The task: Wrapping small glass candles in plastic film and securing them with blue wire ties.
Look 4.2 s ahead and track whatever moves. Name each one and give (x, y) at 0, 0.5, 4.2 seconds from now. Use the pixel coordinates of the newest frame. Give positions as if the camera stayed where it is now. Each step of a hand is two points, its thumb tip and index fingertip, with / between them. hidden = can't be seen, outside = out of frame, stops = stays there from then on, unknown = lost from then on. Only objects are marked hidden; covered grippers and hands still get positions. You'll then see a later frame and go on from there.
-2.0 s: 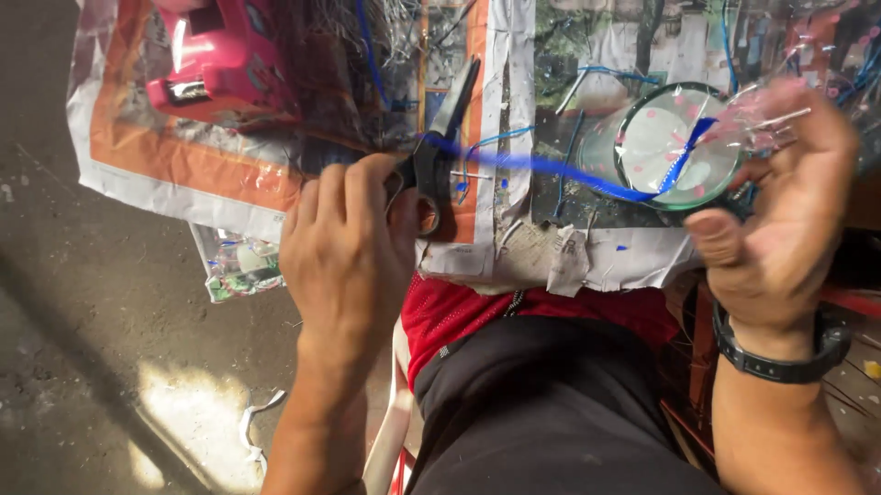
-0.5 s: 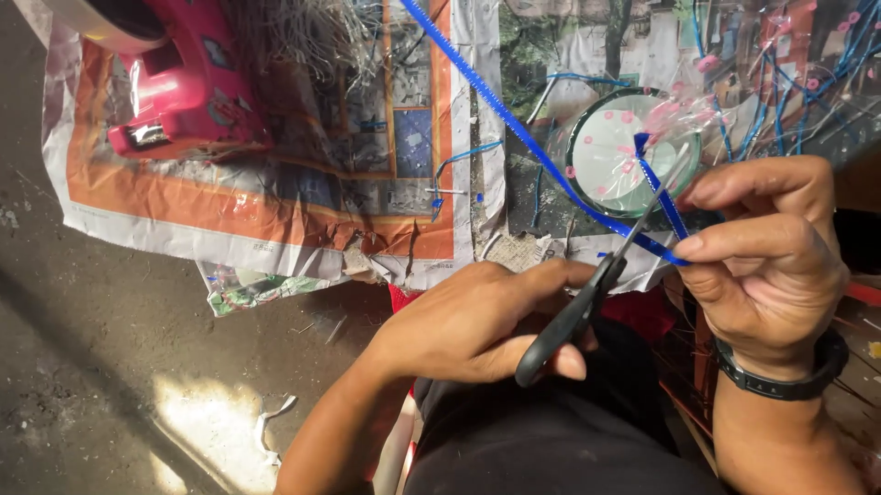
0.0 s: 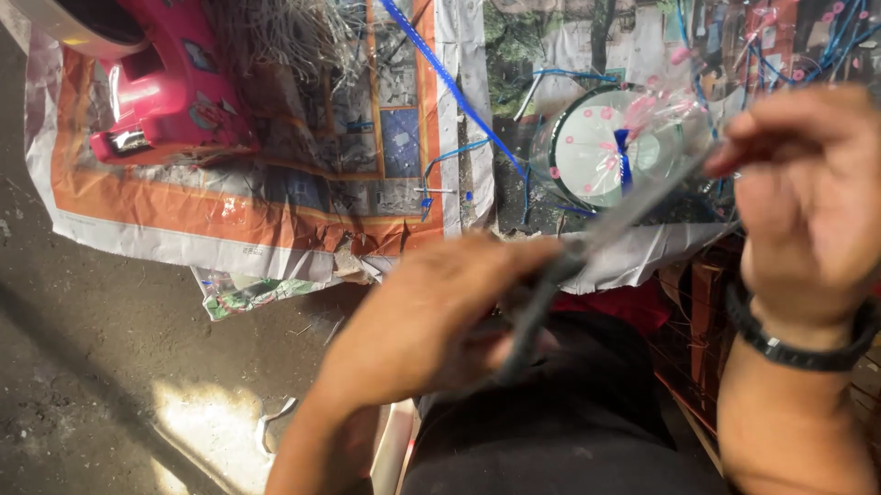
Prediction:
black scissors: (567, 261) (515, 149) (465, 131)
wrapped glass candle with blue ribbon: (614, 148) (614, 154) (668, 19)
left hand: (524, 332)/(558, 249) (442, 179)/(464, 117) (141, 241)/(142, 236)
right hand: (741, 182)/(748, 116) (671, 99)/(663, 87) (737, 100)/(731, 99)

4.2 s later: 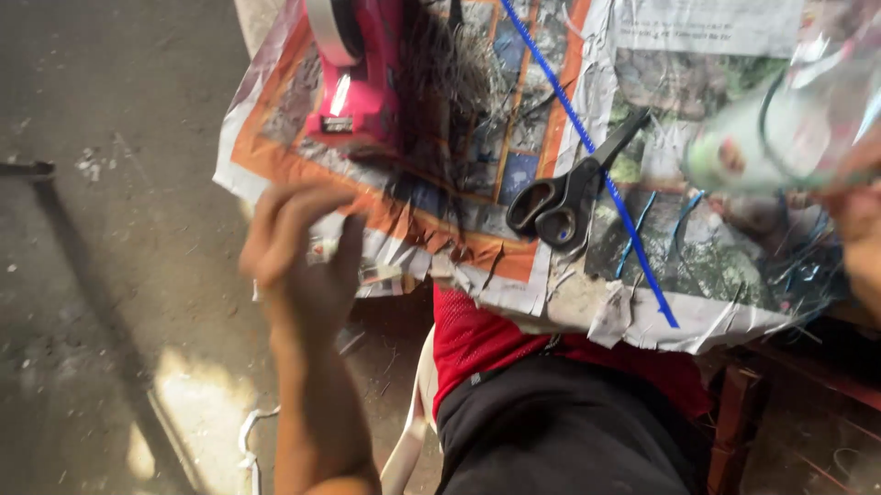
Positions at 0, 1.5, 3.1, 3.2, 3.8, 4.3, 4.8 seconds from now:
clear plastic film sheet with pink dots: hidden (680, 209) (677, 243) (671, 247) (710, 250) (686, 256) (665, 227)

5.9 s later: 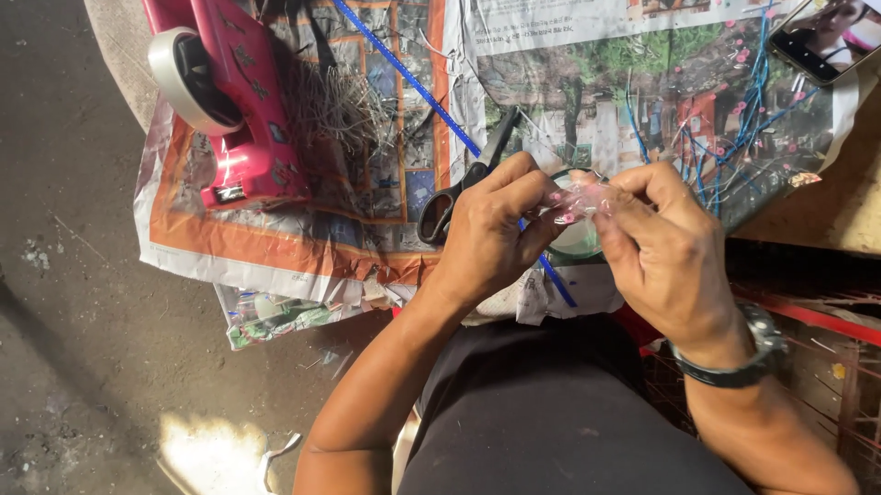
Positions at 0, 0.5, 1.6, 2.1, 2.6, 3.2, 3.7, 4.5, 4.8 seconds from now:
small glass candle: (575, 220) (580, 223) (577, 224) (580, 226) (578, 227) (570, 227) (592, 251) (603, 271) (597, 257)
clear plastic film sheet with pink dots: (584, 202) (586, 199) (590, 211) (596, 216) (597, 220) (594, 215) (627, 243) (626, 266) (614, 249)
left hand: (565, 210)/(555, 204) (563, 215)/(551, 194) (562, 223)/(563, 202) (568, 214)/(557, 210) (559, 220)/(553, 206) (565, 222)/(566, 213) (489, 177)/(489, 177) (539, 260)/(530, 251) (505, 155)/(488, 170)
right hand: (593, 210)/(581, 177) (600, 206)/(589, 191) (584, 228)/(582, 180) (602, 223)/(582, 191) (596, 231)/(586, 206) (581, 220)/(582, 209) (611, 237)/(595, 226) (627, 266)/(598, 249) (609, 248)/(591, 236)

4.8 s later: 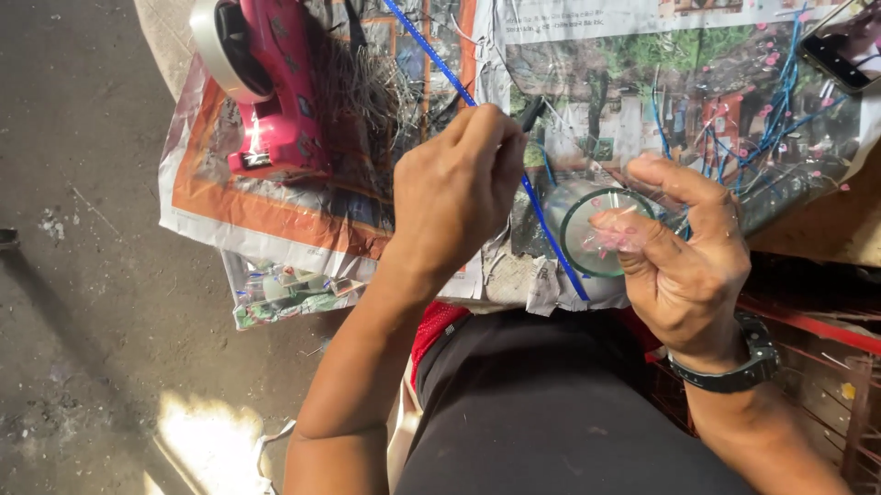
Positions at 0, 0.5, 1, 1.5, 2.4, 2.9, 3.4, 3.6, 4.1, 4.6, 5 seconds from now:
small glass candle: (602, 231) (592, 240) (579, 249) (606, 200) (621, 280) (598, 216) (602, 224) (604, 227) (609, 235) (580, 202) (577, 193)
clear plastic film sheet with pink dots: (619, 234) (595, 240) (595, 230) (668, 175) (697, 274) (626, 175) (625, 172) (621, 168) (628, 177) (615, 173) (620, 175)
left hand: (518, 136)/(501, 151) (597, 127)/(555, 146) (609, 185)/(578, 183) (544, 222)/(533, 226) (536, 287)/(527, 274) (556, 227)/(554, 251) (639, 229)/(626, 213) (647, 220)/(632, 211) (591, 222)/(585, 221) (605, 246)/(581, 263) (593, 255)/(579, 251)
right hand: (615, 231)/(598, 221) (592, 237)/(589, 224) (589, 230)/(599, 227) (662, 183)/(650, 189) (675, 283)/(654, 289) (622, 194)/(598, 209) (627, 189)/(590, 185) (626, 190)/(585, 173) (606, 201)/(587, 207) (600, 180)/(610, 191) (614, 232)/(599, 211)

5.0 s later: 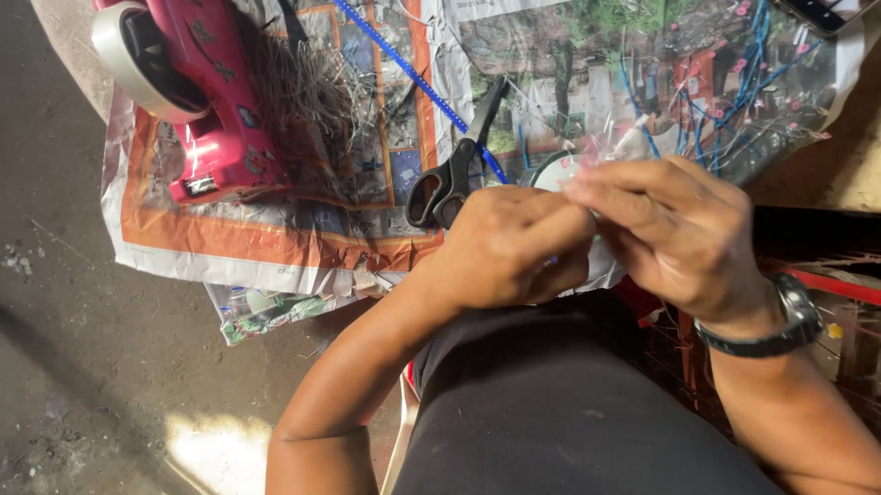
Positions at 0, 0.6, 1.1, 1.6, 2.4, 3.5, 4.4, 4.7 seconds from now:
small glass candle: (559, 173) (564, 197) (584, 225) (572, 195) (569, 201) (590, 209) (584, 211) (589, 199)
clear plastic film sheet with pink dots: (603, 148) (576, 153) (581, 149) (585, 151) (580, 149) (595, 141) (601, 148) (603, 154)
left hand: (582, 239)/(566, 237) (511, 187)/(503, 156) (590, 203)/(599, 189) (600, 245)/(565, 251) (565, 195)/(558, 149) (591, 171)/(597, 155) (594, 178)/(572, 181) (575, 164)/(552, 171)
right hand: (602, 211)/(584, 191) (569, 187)/(564, 175) (576, 190)/(573, 175) (600, 162)/(574, 168) (579, 184)/(574, 174) (611, 163)/(610, 171) (607, 174)/(626, 178) (637, 223)/(653, 240)

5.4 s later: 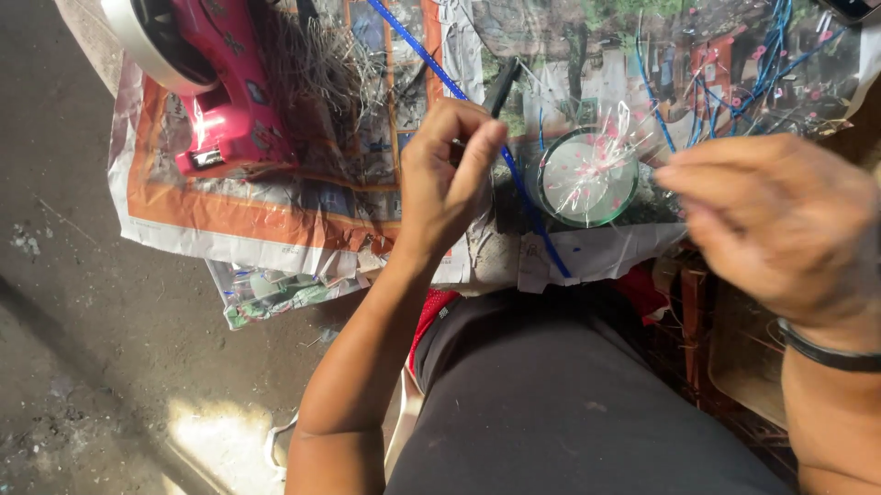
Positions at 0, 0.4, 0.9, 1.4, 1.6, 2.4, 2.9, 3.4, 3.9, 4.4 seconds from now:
clear plastic film sheet with pink dots: (606, 148) (615, 146) (616, 144) (612, 143) (612, 147) (612, 174) (613, 174) (608, 139) (612, 137) (618, 144)
thin silver twist tie: (652, 176) (606, 239) (607, 181) (617, 215) (613, 147) hidden hidden hidden hidden hidden
left hand: (502, 129)/(497, 142) (591, 138)/(582, 148) (601, 148)/(592, 142) (574, 134)/(576, 142) (602, 166)/(595, 166) (618, 139)/(612, 144) (620, 141)/(624, 136) (603, 156)/(588, 161) (611, 157)/(594, 169) (594, 134)/(572, 151)
right hand: (688, 182)/(667, 174) (610, 221)/(599, 211) (611, 216)/(604, 217) (624, 195)/(616, 180) (619, 158)/(627, 161) (615, 161)/(619, 154) (620, 158)/(621, 155) (635, 170)/(632, 164) (610, 183)/(625, 161) (640, 190)/(641, 185)

